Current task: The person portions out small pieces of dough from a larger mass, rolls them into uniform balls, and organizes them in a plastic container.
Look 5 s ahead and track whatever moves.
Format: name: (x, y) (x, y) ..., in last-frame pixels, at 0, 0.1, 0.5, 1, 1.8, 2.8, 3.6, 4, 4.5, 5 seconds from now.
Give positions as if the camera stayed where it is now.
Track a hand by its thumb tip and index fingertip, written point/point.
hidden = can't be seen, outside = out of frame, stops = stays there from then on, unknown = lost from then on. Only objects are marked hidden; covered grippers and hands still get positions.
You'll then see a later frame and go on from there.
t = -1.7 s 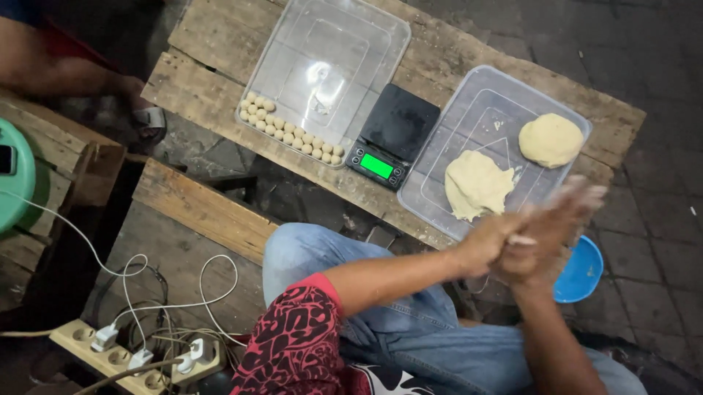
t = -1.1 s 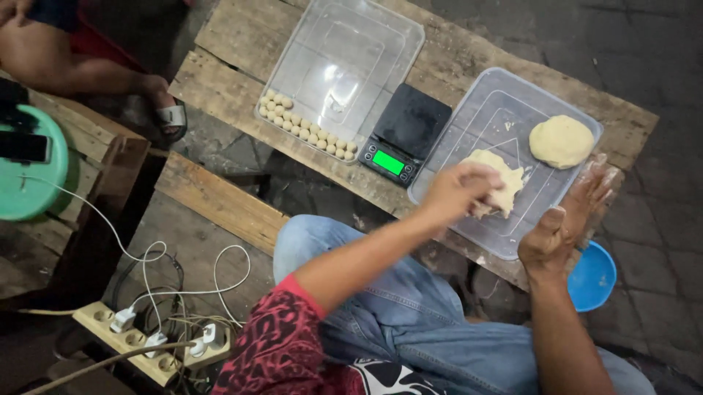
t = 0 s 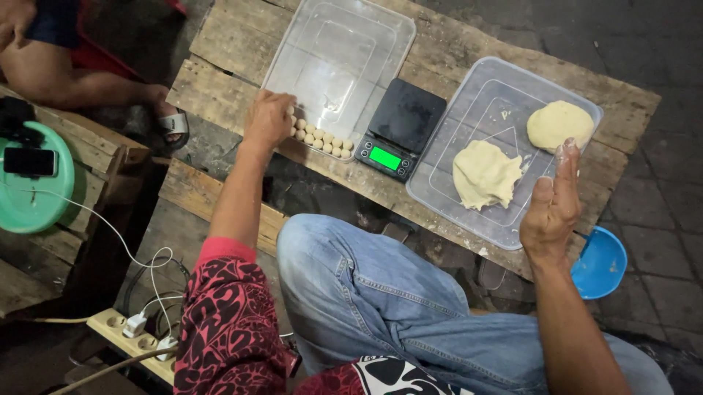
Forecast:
small dough ball: hidden hidden hidden hidden (506, 190) (491, 147) (408, 124) (409, 127) (505, 162) (512, 177)
left hand: (280, 116)/(292, 102) (278, 115)/(287, 96) (286, 115)/(290, 81) (484, 204)/(494, 158) (493, 215)/(498, 172) (497, 159)/(496, 149) (385, 97)/(384, 78) (408, 130)/(403, 123) (497, 167)/(492, 154) (502, 168)/(501, 173)
right hand: (544, 180)/(559, 148) (539, 180)/(560, 147) (550, 178)/(558, 161) (510, 181)/(518, 156) (501, 197)/(510, 187) (576, 178)/(559, 156) (549, 176)/(553, 163) (532, 181)/(540, 166) (498, 181)/(517, 164) (502, 181)/(515, 171)

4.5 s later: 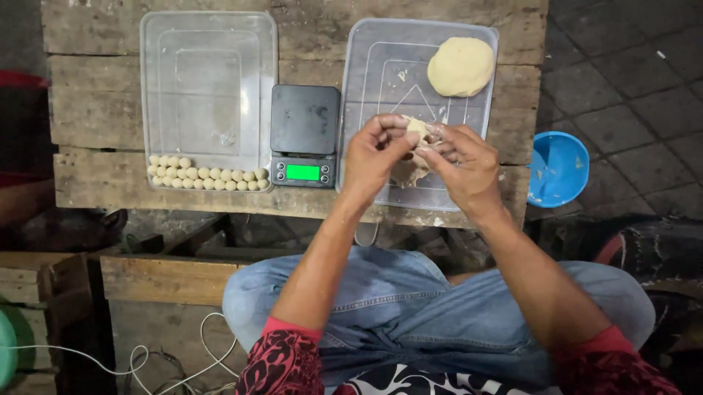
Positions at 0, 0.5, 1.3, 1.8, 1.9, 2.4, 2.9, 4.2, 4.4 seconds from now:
small dough ball: (417, 129) (430, 143) hidden hidden hidden hidden hidden (424, 273) (435, 286)
left hand: (414, 136)/(405, 122) (417, 137)/(421, 138) (429, 224)/(431, 181) (458, 200)/(467, 183) (457, 196)/(468, 185) (451, 192)/(463, 169) (438, 170)/(449, 158) (436, 270)/(436, 259) (447, 283)/(445, 272)
right hand: (420, 150)/(430, 126) (422, 150)/(430, 135) (423, 196)/(439, 141) (423, 201)/(442, 134) (397, 231)/(393, 183) (432, 210)/(439, 143) (464, 161)/(464, 141) (561, 260)/(572, 239) (544, 252)/(551, 233)

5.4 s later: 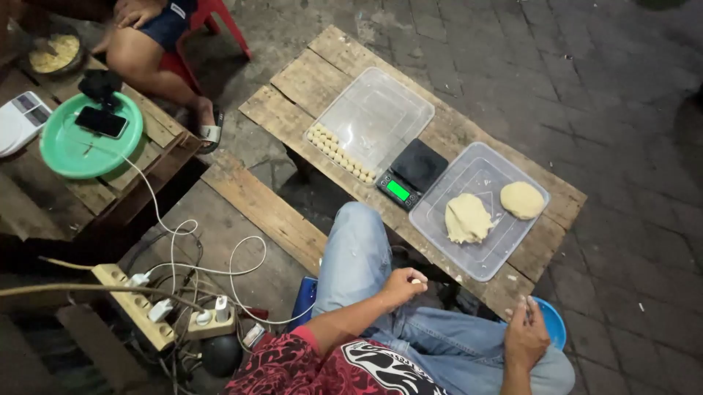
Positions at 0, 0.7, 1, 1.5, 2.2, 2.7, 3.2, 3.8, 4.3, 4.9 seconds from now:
large irregular dough mass: (468, 218) (468, 218) (468, 218) (468, 218) (468, 218) (468, 218) (468, 218) (468, 218) (461, 208) (462, 205)
small dough ball: (416, 282) (410, 271) (413, 273) (410, 269) (404, 224) (340, 136) (336, 135) stops
left hand: (423, 289)/(424, 284) (419, 278)/(420, 274) (420, 278)/(422, 275) (418, 274)/(419, 270) (410, 232)/(410, 222) (346, 139)/(346, 131) (338, 135)/(336, 123) (430, 226)/(434, 218) (437, 221)/(439, 220) (435, 230)/(437, 223)
right hand: (521, 307)/(526, 301) (510, 300)/(518, 293) (513, 298)/(521, 292) (512, 296)/(520, 289) (517, 291)/(524, 287) (521, 283)/(528, 278) (520, 278)/(528, 274) (444, 231)/(469, 208) (445, 221)/(457, 193) (451, 202)/(470, 180)

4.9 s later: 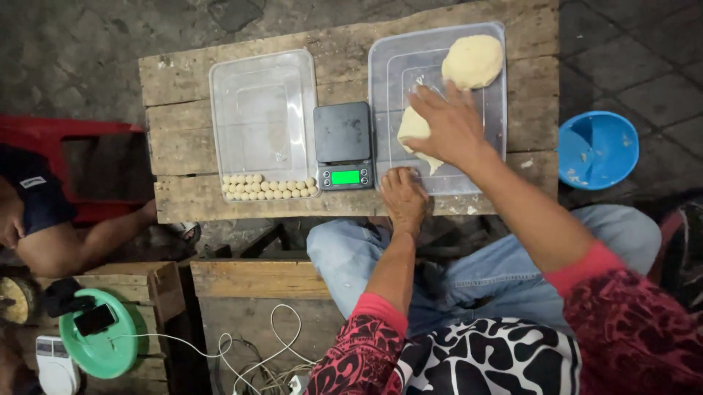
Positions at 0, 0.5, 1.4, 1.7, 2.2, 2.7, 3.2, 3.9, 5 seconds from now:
large irregular dough mass: (423, 135) (430, 144) (421, 129) (422, 136) (412, 123) (398, 94) (429, 100) (411, 128) (404, 117)
left hand: (415, 183)/(412, 177) (404, 178)/(403, 175) (403, 177)/(402, 175) (407, 177)/(403, 174) (408, 177)/(406, 177) (409, 178)/(406, 174) (403, 172)/(403, 171) stops
right hand: (408, 147)/(410, 103) (414, 156)/(421, 136) (405, 143)/(424, 102) (413, 174)/(438, 118) (406, 146)/(402, 117) (374, 67)/(380, 54) (413, 111)/(435, 81) (396, 148)/(402, 110) (387, 146)/(387, 106)

